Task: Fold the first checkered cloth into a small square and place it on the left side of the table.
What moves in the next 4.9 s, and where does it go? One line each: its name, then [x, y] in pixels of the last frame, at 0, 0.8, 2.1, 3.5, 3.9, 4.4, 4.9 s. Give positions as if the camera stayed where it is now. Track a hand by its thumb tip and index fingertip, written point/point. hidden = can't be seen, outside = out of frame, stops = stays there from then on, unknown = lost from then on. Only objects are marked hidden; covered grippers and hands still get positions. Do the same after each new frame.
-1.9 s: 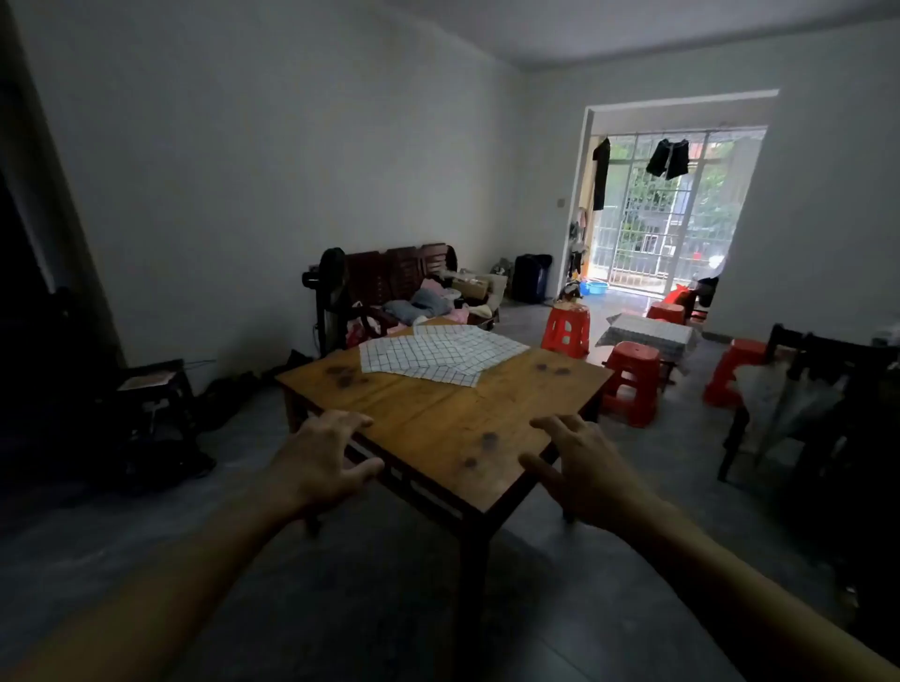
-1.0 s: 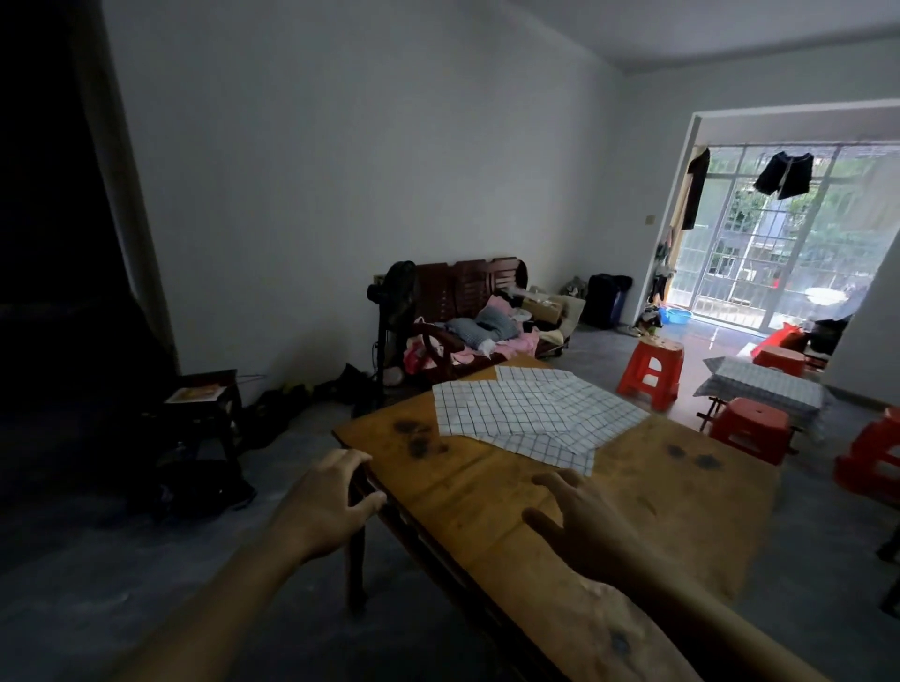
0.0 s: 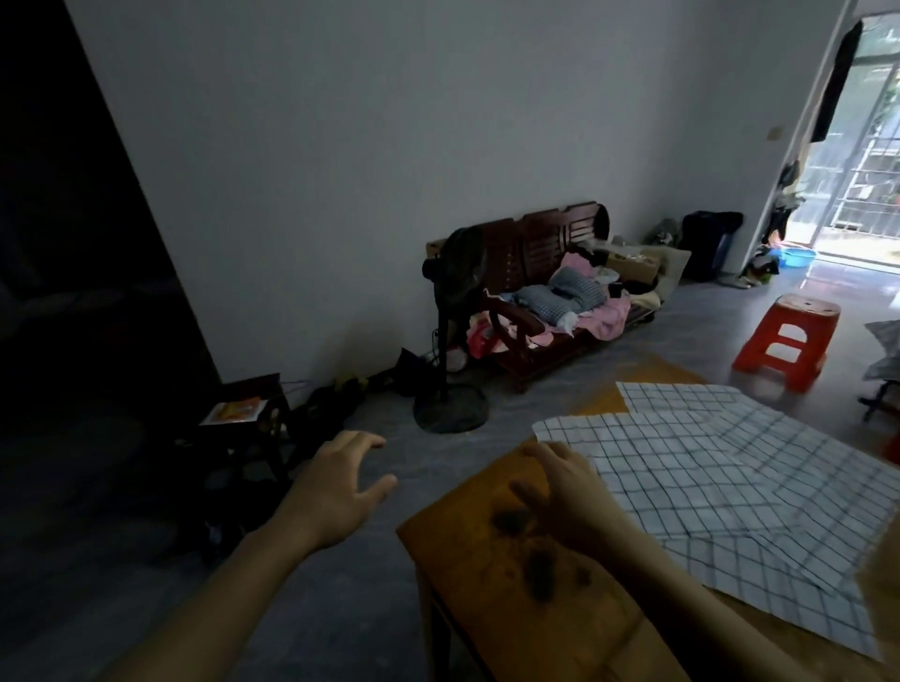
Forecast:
white checkered cloth: [661, 471] [661, 471] [661, 471] [644, 488] [635, 461] [624, 428] [635, 446]
left hand: [396, 474]/[386, 437] [329, 331]/[332, 316] [573, 329]/[591, 327] [533, 428]/[550, 433] [563, 385]/[561, 382] [586, 342]/[583, 338] [627, 345]/[625, 341]
right hand: [510, 480]/[519, 441] [395, 338]/[408, 329] [581, 349]/[602, 357] [546, 452]/[575, 463] [550, 438]/[580, 444] [576, 402]/[572, 401] [636, 416]/[628, 413]

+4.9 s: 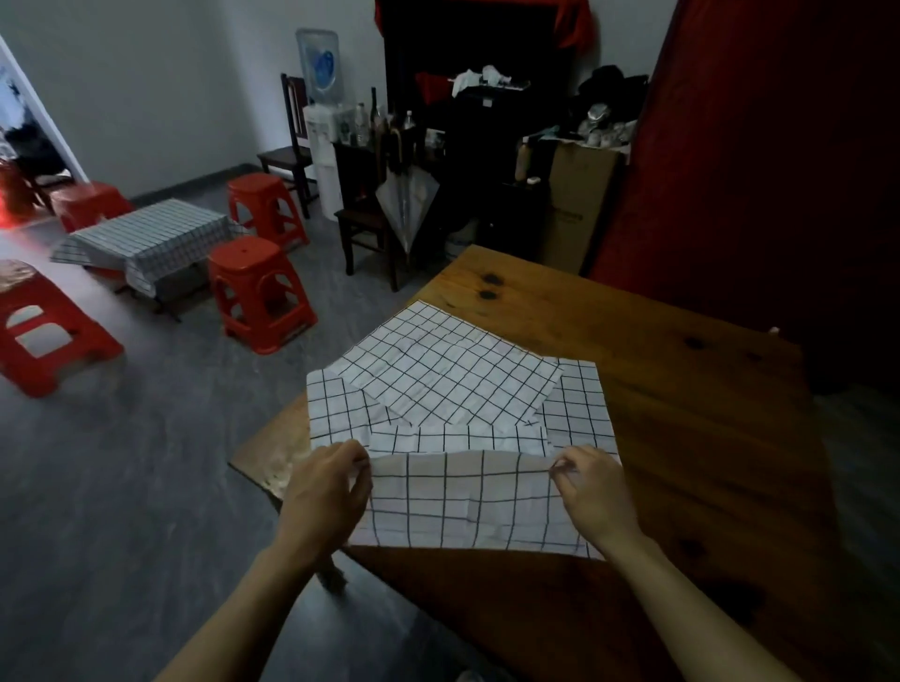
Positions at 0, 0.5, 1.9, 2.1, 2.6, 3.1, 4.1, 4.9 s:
white checkered cloth: [471, 495] [468, 466] [455, 483] [455, 482] [456, 481] [483, 462] [491, 543] [502, 529]
left hand: [369, 471]/[367, 471] [390, 413]/[388, 417] [384, 555]/[394, 526] [377, 542]/[388, 525] [373, 535]/[385, 522] [449, 495]/[444, 490] [421, 588]/[424, 577] [436, 523]/[437, 524]
right hand: [555, 466]/[554, 475] [538, 422]/[537, 427] [516, 540]/[526, 500] [532, 540]/[536, 500] [490, 539]/[493, 507] [438, 528]/[445, 486] [547, 656]/[536, 632] [548, 626]/[540, 617]

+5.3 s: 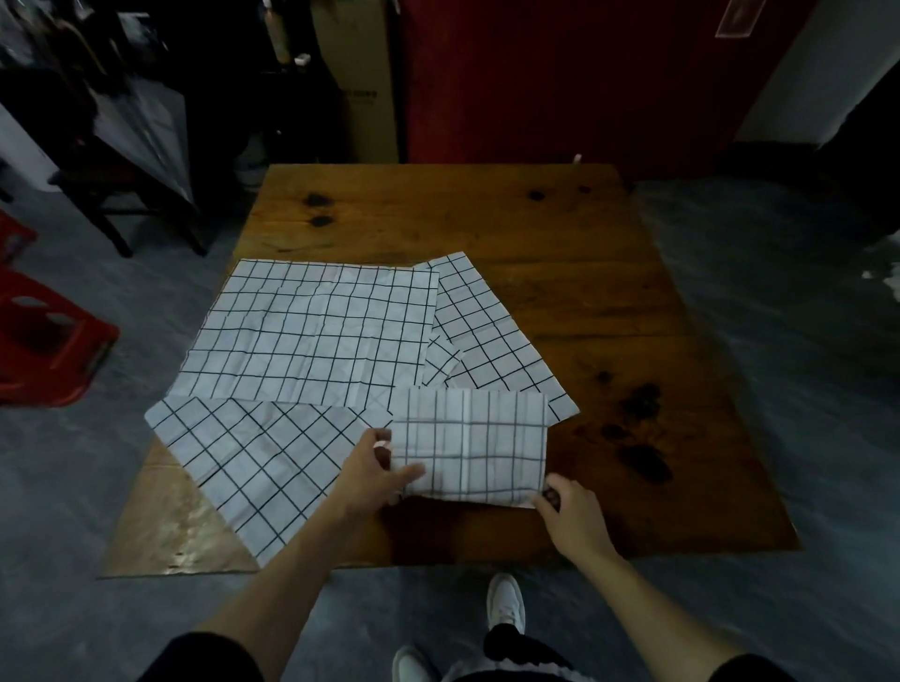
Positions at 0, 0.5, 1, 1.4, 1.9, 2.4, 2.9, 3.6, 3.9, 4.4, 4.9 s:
white checkered cloth: [467, 446] [468, 456] [480, 456] [488, 462] [486, 461] [486, 462] [490, 463] [490, 463] [490, 460] [494, 498] [477, 483]
left hand: [423, 469]/[398, 441] [404, 490]/[384, 454] [414, 492]/[395, 447] [415, 476]/[405, 458] [479, 558]/[493, 506] [435, 529]/[450, 510] [432, 502]/[450, 485] [457, 501]/[451, 496] [484, 491]/[473, 486] [453, 454]/[461, 421] [443, 447]/[441, 449]
right hand: [529, 496]/[534, 504] [540, 496]/[540, 487] [557, 499]/[560, 478] [558, 509]/[569, 484] [515, 513]/[519, 467] [555, 522]/[548, 499] [548, 530]/[538, 525] [490, 529]/[496, 477] [504, 485]/[496, 465] [515, 466]/[508, 463] [516, 481]/[497, 427]

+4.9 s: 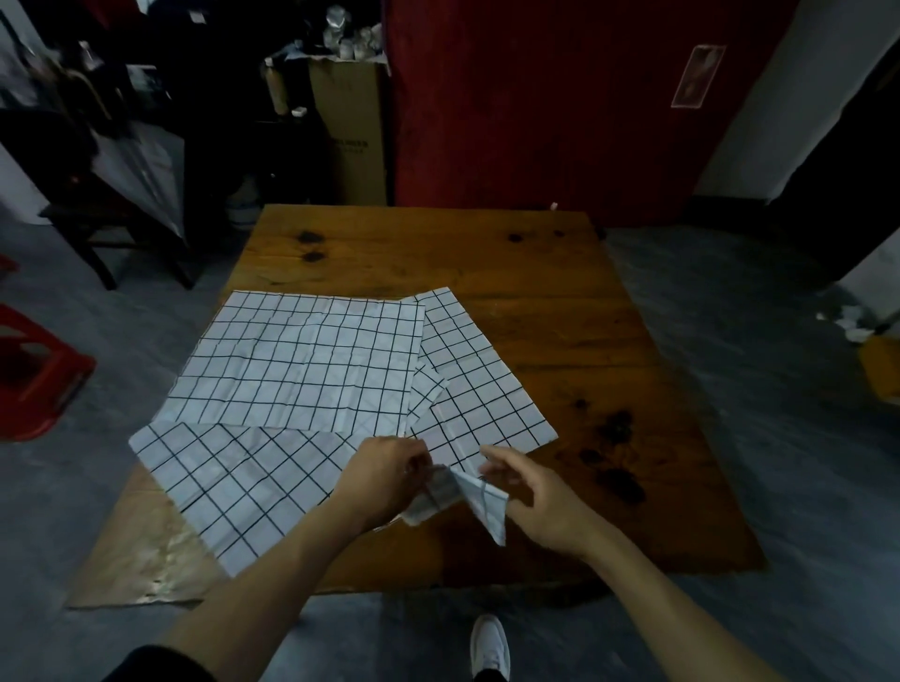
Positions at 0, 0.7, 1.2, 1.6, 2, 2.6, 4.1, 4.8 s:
white checkered cloth: [461, 499] [418, 521] [427, 505] [435, 505] [436, 508] [440, 507] [423, 456] [523, 452]
left hand: [429, 465]/[428, 467] [391, 487]/[392, 483] [389, 482]/[385, 445] [429, 517]/[437, 463] [408, 521]/[402, 464] [404, 495]/[406, 461] [388, 429]/[386, 427] [459, 425]/[457, 414]
right hand: [498, 496]/[480, 444] [466, 499]/[467, 500] [481, 482]/[473, 445] [443, 529]/[441, 477] [475, 534]/[482, 487] [488, 494]/[475, 475] [464, 438]/[468, 441] [596, 443]/[596, 442]

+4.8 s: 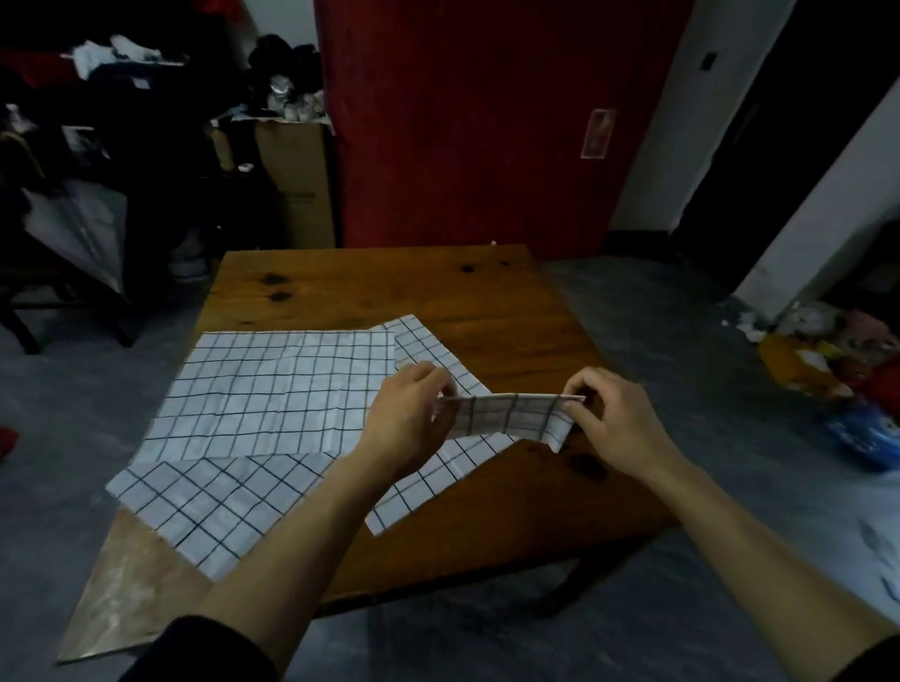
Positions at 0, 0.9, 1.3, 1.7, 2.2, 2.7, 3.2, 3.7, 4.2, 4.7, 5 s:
white checkered cloth: [509, 419] [884, 500] [891, 415] [820, 347] [725, 296] [628, 268] [552, 256] [515, 259] [489, 270] [484, 280] [478, 286]
left hand: [454, 405]/[451, 396] [875, 467]/[878, 465] [867, 375]/[873, 373] [802, 317]/[806, 314] [730, 265]/[725, 270] [628, 243]/[630, 244] [548, 233]/[551, 232] [514, 230]/[519, 227] [480, 241]/[480, 238] [495, 260]/[480, 257] [495, 266]/[475, 261]
right hand: [564, 404]/[564, 402] outside outside outside [781, 270]/[787, 270] [671, 236]/[678, 235] [584, 221]/[588, 217] [539, 220]/[542, 217] [508, 234]/[508, 230] [505, 249]/[491, 246] [510, 249]/[496, 249]

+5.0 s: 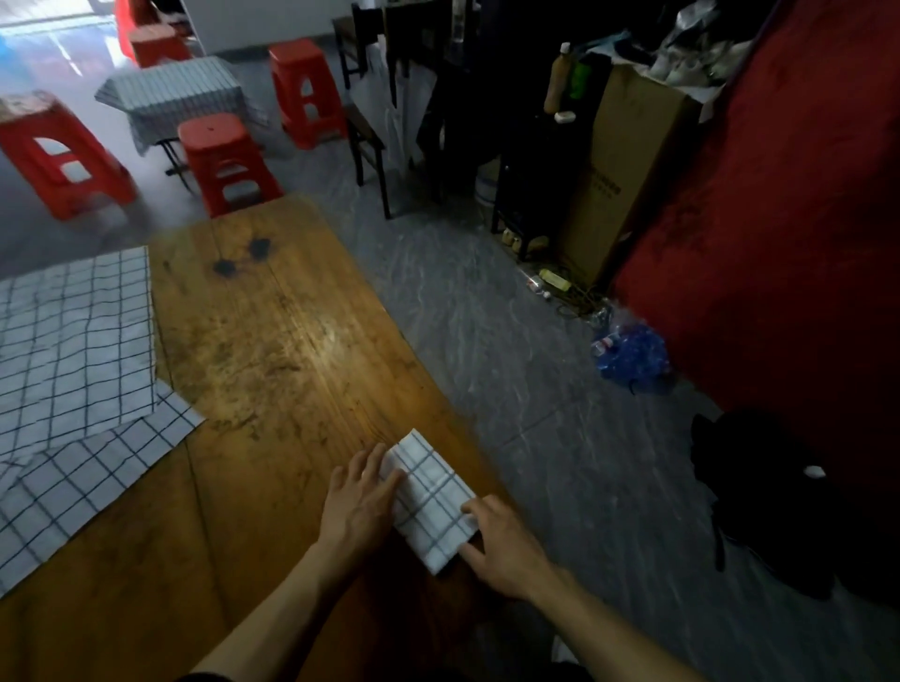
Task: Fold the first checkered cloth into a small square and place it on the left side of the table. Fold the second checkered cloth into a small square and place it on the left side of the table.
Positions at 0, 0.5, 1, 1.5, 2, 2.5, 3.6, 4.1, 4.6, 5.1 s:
left hand: [401, 520]/[401, 471] [518, 432]/[495, 412] [565, 297]/[542, 284] [489, 213]/[468, 200] [417, 145]/[402, 143] [338, 99]/[322, 100] [171, 43]/[159, 45] [83, 82]/[71, 85] [12, 155]/outside [39, 207]/[35, 218]
right hand: [457, 538]/[460, 503] [631, 429]/[623, 402] [682, 291]/[677, 268] [568, 179]/[562, 164] [464, 120]/[456, 108] [372, 84]/[359, 74] [193, 19]/[177, 14] [93, 40]/[71, 37] outside outside

